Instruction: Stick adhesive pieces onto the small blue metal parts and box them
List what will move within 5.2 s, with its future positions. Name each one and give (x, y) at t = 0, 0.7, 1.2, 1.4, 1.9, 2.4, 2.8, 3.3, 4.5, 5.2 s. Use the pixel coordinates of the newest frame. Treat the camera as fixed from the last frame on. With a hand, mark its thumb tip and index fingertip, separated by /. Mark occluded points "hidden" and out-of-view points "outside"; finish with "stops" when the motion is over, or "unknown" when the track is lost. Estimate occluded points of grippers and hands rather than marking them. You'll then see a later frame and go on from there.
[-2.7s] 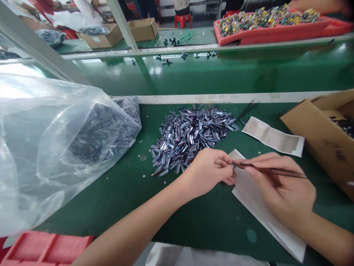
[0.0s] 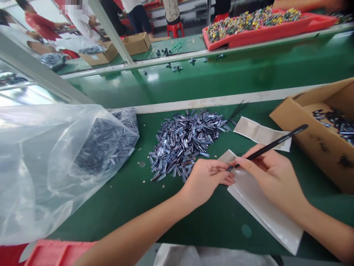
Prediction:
black tweezers: (269, 147) (278, 153) (288, 143) (249, 156) (258, 144) (264, 144) (269, 143) (273, 147) (280, 160) (303, 166)
small blue metal part: (230, 169) (230, 170) (274, 117) hidden hidden hidden hidden hidden hidden hidden
small blue metal part: hidden hidden hidden hidden hidden hidden (208, 170) (229, 175) (231, 178) (233, 175)
left hand: (234, 173)/(235, 171) (237, 173)/(236, 170) (276, 123)/(262, 142) outside/(301, 120) (222, 172)/(230, 175) (192, 176)/(191, 180) (215, 174)/(216, 176) (239, 186)/(236, 188) (240, 190)/(239, 193) (233, 178)/(238, 187)
right hand: (238, 158)/(243, 162) (238, 163)/(241, 167) (252, 149)/(253, 149) (238, 154)/(245, 161) (233, 155)/(238, 160) (236, 152)/(241, 160) (240, 153)/(243, 158) (242, 163)/(246, 166) (239, 174)/(240, 176) (253, 170)/(261, 168)

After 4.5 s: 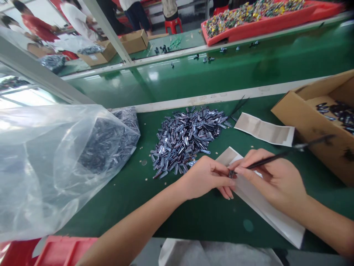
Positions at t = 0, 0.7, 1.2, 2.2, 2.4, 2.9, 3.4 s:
black tweezers: (281, 155) (305, 161) (281, 135) (256, 141) (256, 140) (265, 138) (268, 141)
small blue metal part: hidden hidden hidden hidden (200, 146) (220, 153) (230, 164)
left hand: (241, 186)/(240, 189) (233, 174)/(239, 183) (339, 79)/(348, 82) (220, 174)/(227, 173) (205, 153)/(209, 154) (216, 155)/(219, 156) (231, 169)/(233, 168)
right hand: (239, 170)/(241, 172) (254, 166)/(262, 163) (249, 145)/(250, 147) (233, 150)/(241, 157) (233, 151)/(240, 158) (238, 148)/(244, 153) (238, 153)/(244, 157)

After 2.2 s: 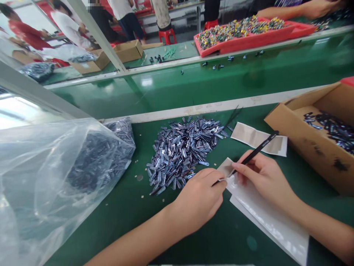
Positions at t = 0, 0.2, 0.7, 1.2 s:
black tweezers: (254, 153) (254, 152) (263, 151) (266, 154)
small blue metal part: hidden (199, 158) (219, 165) (230, 177)
left hand: (220, 188)/(228, 186) (205, 165)/(208, 166) (216, 168)/(219, 168) (232, 182)/(233, 181)

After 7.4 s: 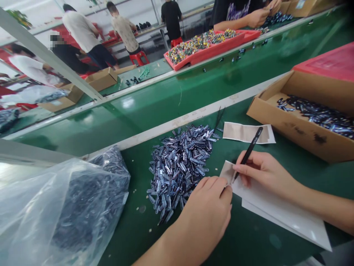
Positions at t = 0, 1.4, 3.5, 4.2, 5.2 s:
black tweezers: (248, 154) (258, 143) (247, 159) (248, 154) (249, 154)
left hand: (230, 208)/(233, 195) (237, 179)/(234, 178) unknown
right hand: (232, 166)/(240, 173) (244, 157)/(246, 156) (232, 172)/(240, 174) stops

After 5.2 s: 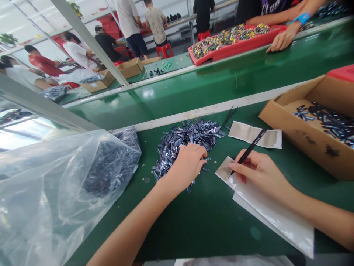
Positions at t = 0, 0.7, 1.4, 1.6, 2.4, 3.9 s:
black tweezers: (248, 151) (255, 147) (259, 149) (260, 149) (277, 153) (247, 153)
left hand: (205, 159)/(205, 161) (230, 176)/(229, 171) (234, 180)/(234, 177) (233, 181)/(233, 177) (228, 170)/(229, 171) (204, 164)/(204, 166)
right hand: (228, 164)/(238, 169) (234, 156)/(241, 162) (232, 164)/(236, 168) (232, 164)/(236, 169) (242, 163)/(245, 162) (227, 169)/(235, 173)

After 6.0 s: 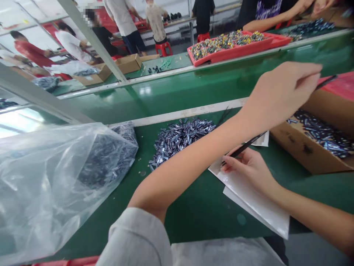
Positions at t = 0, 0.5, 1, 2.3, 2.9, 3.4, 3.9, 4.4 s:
black tweezers: (243, 147) (243, 145) (246, 137) (252, 137) (250, 143) (253, 145) (258, 138) (247, 138)
small blue metal part: hidden hidden hidden (209, 164) (222, 167) (222, 167) (231, 135) hidden
left hand: (307, 76)/(312, 92) (218, 167)/(220, 169) (220, 171)/(227, 168) (205, 164)/(208, 169) (226, 173)/(227, 171) (228, 173)/(228, 172) (232, 143)/(232, 150) (226, 154)/(229, 154)
right hand: (224, 156)/(230, 158) (224, 155)/(231, 160) (228, 148)/(233, 151) (230, 147)/(234, 150) (225, 156)/(231, 160) (226, 160)/(230, 163) (234, 146)/(237, 148) (229, 148)/(234, 150)

